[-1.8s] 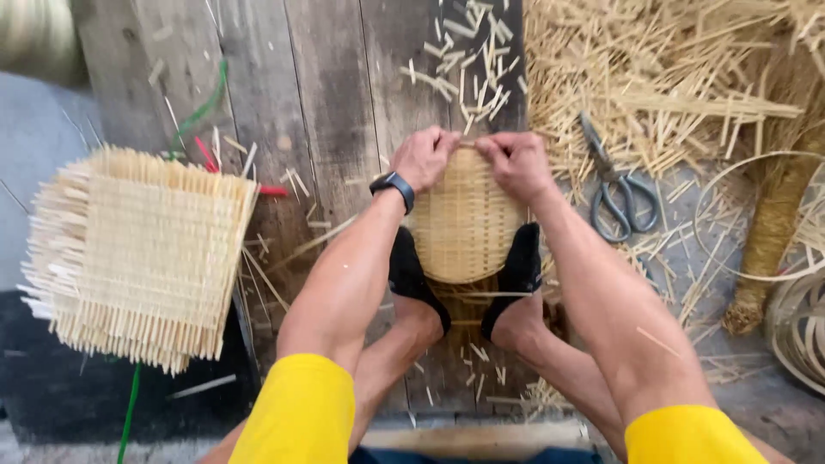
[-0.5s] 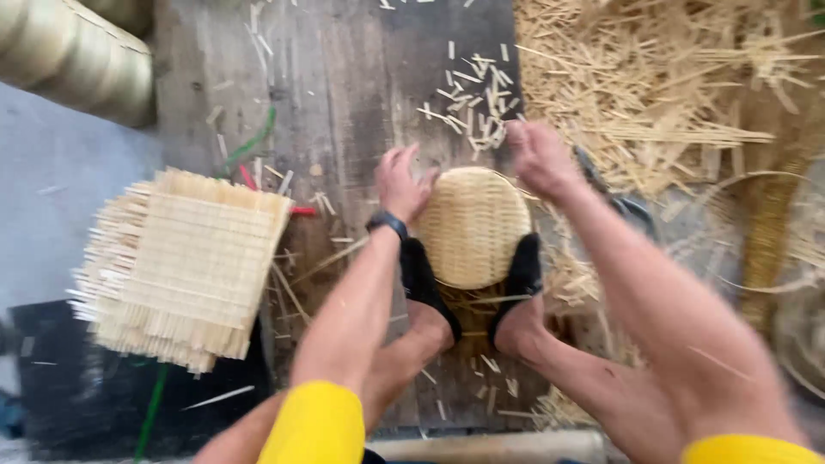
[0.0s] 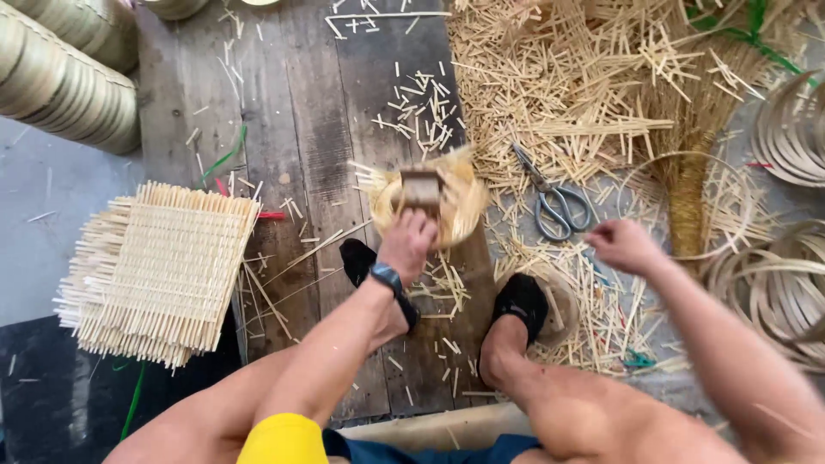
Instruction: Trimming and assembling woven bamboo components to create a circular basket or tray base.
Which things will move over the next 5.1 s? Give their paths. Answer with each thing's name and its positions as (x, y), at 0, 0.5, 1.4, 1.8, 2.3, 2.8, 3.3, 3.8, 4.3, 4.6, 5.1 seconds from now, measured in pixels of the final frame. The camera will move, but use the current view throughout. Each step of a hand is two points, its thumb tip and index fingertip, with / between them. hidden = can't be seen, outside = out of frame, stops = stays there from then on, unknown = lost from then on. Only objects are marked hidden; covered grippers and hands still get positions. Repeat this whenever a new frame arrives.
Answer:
round woven bamboo tray: (425, 206) (418, 219) (417, 237) (430, 233) (434, 235) (433, 242) stops
round wooden mold with handle: (421, 193) (418, 215) (419, 233) (431, 231) (438, 234) (439, 239) (430, 234) (440, 240) (432, 243) stops
large metal scissors: (547, 196) (537, 205) (505, 238) (493, 230) (505, 229) (500, 222) (496, 219) (500, 227) (500, 219) (509, 226) (496, 226)
left hand: (424, 235)/(432, 229) (439, 221)/(380, 188) (413, 260)/(434, 213) (453, 253)/(437, 215) (442, 268)/(446, 229) (444, 272)/(453, 245) (446, 257)/(406, 205) (431, 275)/(442, 212) (418, 276)/(445, 221) (457, 247)/(386, 228) (453, 252)/(389, 224)
right hand: (585, 237)/(594, 235) (547, 238)/(561, 221) (487, 263)/(500, 267) (506, 249)/(525, 234) (519, 243)/(533, 245) (507, 240)/(536, 227) (500, 240)/(530, 220) (509, 237)/(526, 217) (519, 244)/(535, 217) (519, 254)/(544, 231) (514, 249)/(531, 234)

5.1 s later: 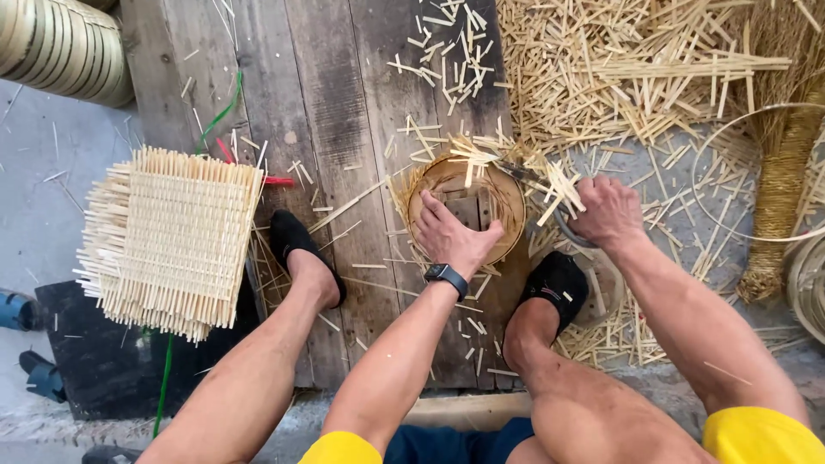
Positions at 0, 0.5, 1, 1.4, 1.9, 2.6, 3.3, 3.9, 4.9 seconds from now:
round wooden mold with handle: (468, 210) (471, 210) (473, 220) (471, 216) (468, 219) (458, 211) (469, 229) stops
large metal scissors: (548, 189) (548, 181) (530, 181) (529, 178) (547, 185) (658, 198) (579, 172) (597, 181) (620, 194)
left hand: (494, 221)/(421, 189) (484, 244)/(441, 173) (466, 256)/(471, 177) (493, 251)/(483, 178) (453, 258)/(490, 213) (458, 227)/(463, 187) (476, 179)/(456, 159) (469, 138)/(431, 96) (418, 185)/(411, 195)
right hand: (568, 213)/(591, 196) (560, 194)/(591, 164) (552, 195)/(573, 166) (536, 203)/(573, 167) (572, 198)/(589, 198) (630, 205)/(637, 205) (571, 191)/(589, 195) (585, 215)/(628, 196) (526, 228)/(535, 225)

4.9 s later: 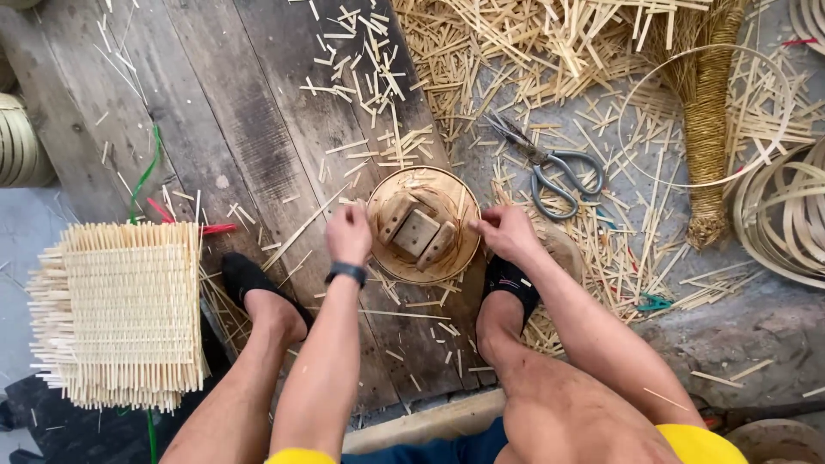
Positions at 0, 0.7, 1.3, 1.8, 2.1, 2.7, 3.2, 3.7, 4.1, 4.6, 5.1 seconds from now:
round woven bamboo tray: (423, 226) (418, 226) (407, 240) (407, 227) (360, 245) outside stops
round wooden mold with handle: (419, 229) (418, 224) (439, 239) (430, 235) (451, 239) (443, 253) (399, 228) (384, 214) (383, 210) hidden hidden
woven bamboo mat: (129, 309) (129, 309) (129, 309) (129, 309) (129, 309) (129, 309) (129, 309) (127, 316) (109, 300) (390, 213) (396, 206)
left hand: (360, 203)/(357, 214) (401, 270)/(403, 264) (403, 259)/(388, 235) (373, 208)/(382, 197) (314, 226)/(328, 226) (383, 234)/(399, 237) (252, 256)/(222, 240) (190, 321)/(159, 338) (82, 372)/(86, 387) (318, 241)/(299, 227) (339, 236)/(323, 229)
right hand: (472, 223)/(482, 218) (462, 252)/(459, 256) (432, 243)/(469, 187) (418, 247)/(428, 230) (478, 250)/(462, 243) (475, 257)/(462, 232) (450, 242)/(445, 233) (456, 226)/(454, 231) (458, 228)/(454, 233) (479, 174)/(457, 182) (448, 198)/(461, 174)

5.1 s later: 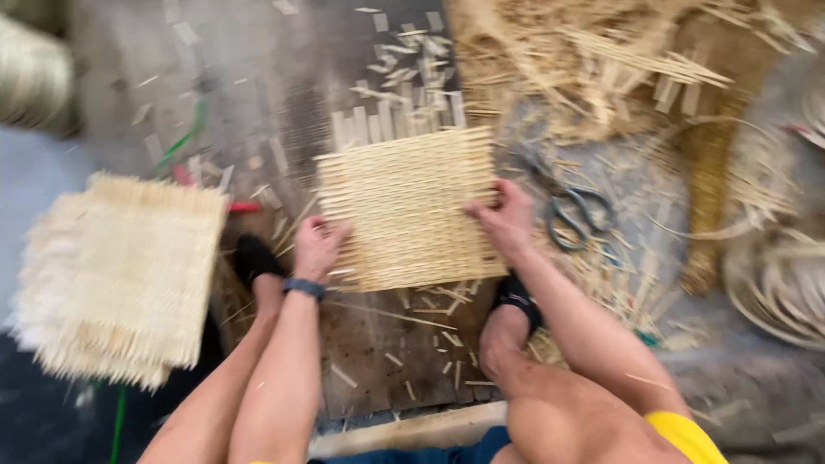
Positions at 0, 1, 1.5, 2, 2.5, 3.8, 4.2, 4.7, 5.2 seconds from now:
woven bamboo mat: (410, 206) (426, 218) stops
thin bamboo hoop: (722, 177) (454, 218) (515, 266) (443, 159) (473, 203) (453, 181) (453, 185) (455, 188) (451, 198)
left hand: (348, 227)/(331, 219) (378, 170)/(394, 152) (370, 192)/(400, 262) (300, 188)/(334, 193) (345, 177)/(348, 209) (371, 206)/(364, 199) (382, 214)/(373, 202) (391, 213)/(384, 206) (389, 220)/(385, 214)
right hand: (466, 205)/(480, 185) (490, 288)/(494, 240) (410, 259)/(412, 250) (545, 135)/(496, 155) (512, 151)/(547, 190) (496, 182)/(502, 175) (499, 186)/(504, 177) (507, 180)/(516, 171) (506, 190)/(513, 183)

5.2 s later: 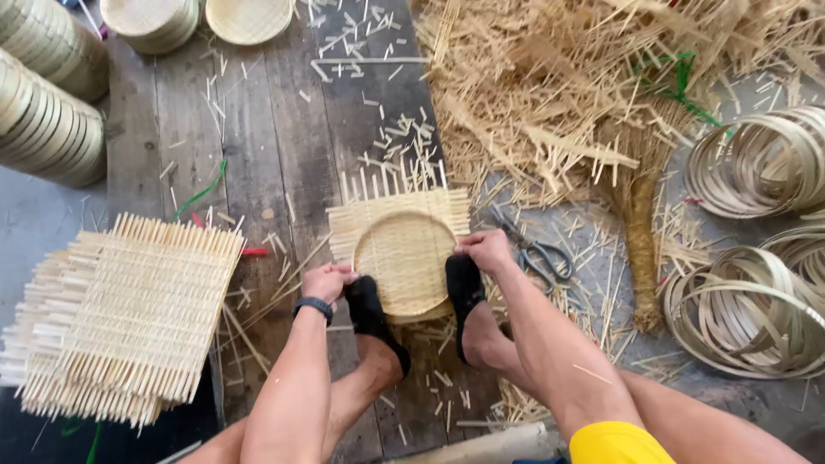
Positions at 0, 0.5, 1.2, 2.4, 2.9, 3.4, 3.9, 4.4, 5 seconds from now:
round wooden mold with handle: hidden hidden hidden (403, 213) (405, 229) (425, 228) (437, 232) (448, 240) (454, 245)
large metal scissors: (531, 249) (531, 249) (531, 249) (531, 249) (531, 249) (507, 268) (511, 274) (488, 256) (484, 251)
woven bamboo mat: (402, 251) (416, 250) (418, 252) (398, 216) (396, 235) (417, 242) (427, 244) (437, 250) (441, 257)
thin bamboo hoop: (406, 264) (423, 259) (419, 249) (400, 217) (399, 236) (421, 238) (430, 242) (440, 247) (442, 255)
left hand: (354, 277)/(350, 272) (400, 213)/(399, 205) (398, 203)/(400, 208) (400, 260)/(409, 240) (419, 239)/(362, 228) (427, 250)/(374, 221) (438, 274)/(403, 221) (451, 276)/(418, 227) (438, 299)/(436, 239)
right hand: (457, 249)/(461, 245) (391, 315)/(393, 265) (413, 204)/(414, 205) unknown

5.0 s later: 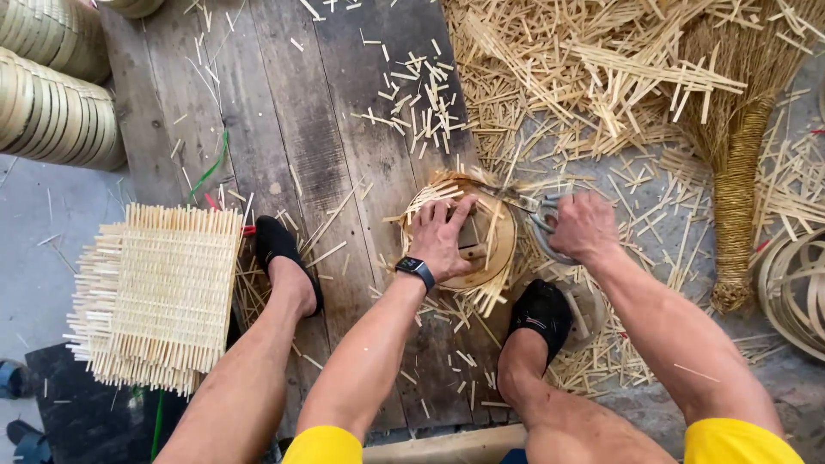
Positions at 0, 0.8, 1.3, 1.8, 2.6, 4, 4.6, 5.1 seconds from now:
round wooden mold with handle: (467, 236) (497, 204) (497, 204) (497, 204) (465, 212) (470, 227) (475, 232) (464, 230)
large metal scissors: (535, 209) (610, 210) (642, 203) (642, 203) (620, 223) (552, 205) (545, 203) (538, 196)
woven bamboo mat: (460, 238) (484, 209) (484, 209) (484, 209) (460, 216) (464, 230) (469, 233) (461, 233)
thin bamboo hoop: (460, 238) (486, 206) (486, 206) (486, 206) (461, 216) (467, 230) (471, 233) (461, 233)
left hand: (476, 264)/(473, 196) (505, 172)/(493, 168) (600, 249)/(575, 191) (523, 275)/(510, 232) (474, 239)/(434, 183) (502, 230)/(463, 199) (490, 258)/(490, 212) (472, 268)/(493, 231)
right hand: (553, 219)/(568, 210) (591, 238)/(618, 216) (609, 335)/(614, 310) unknown

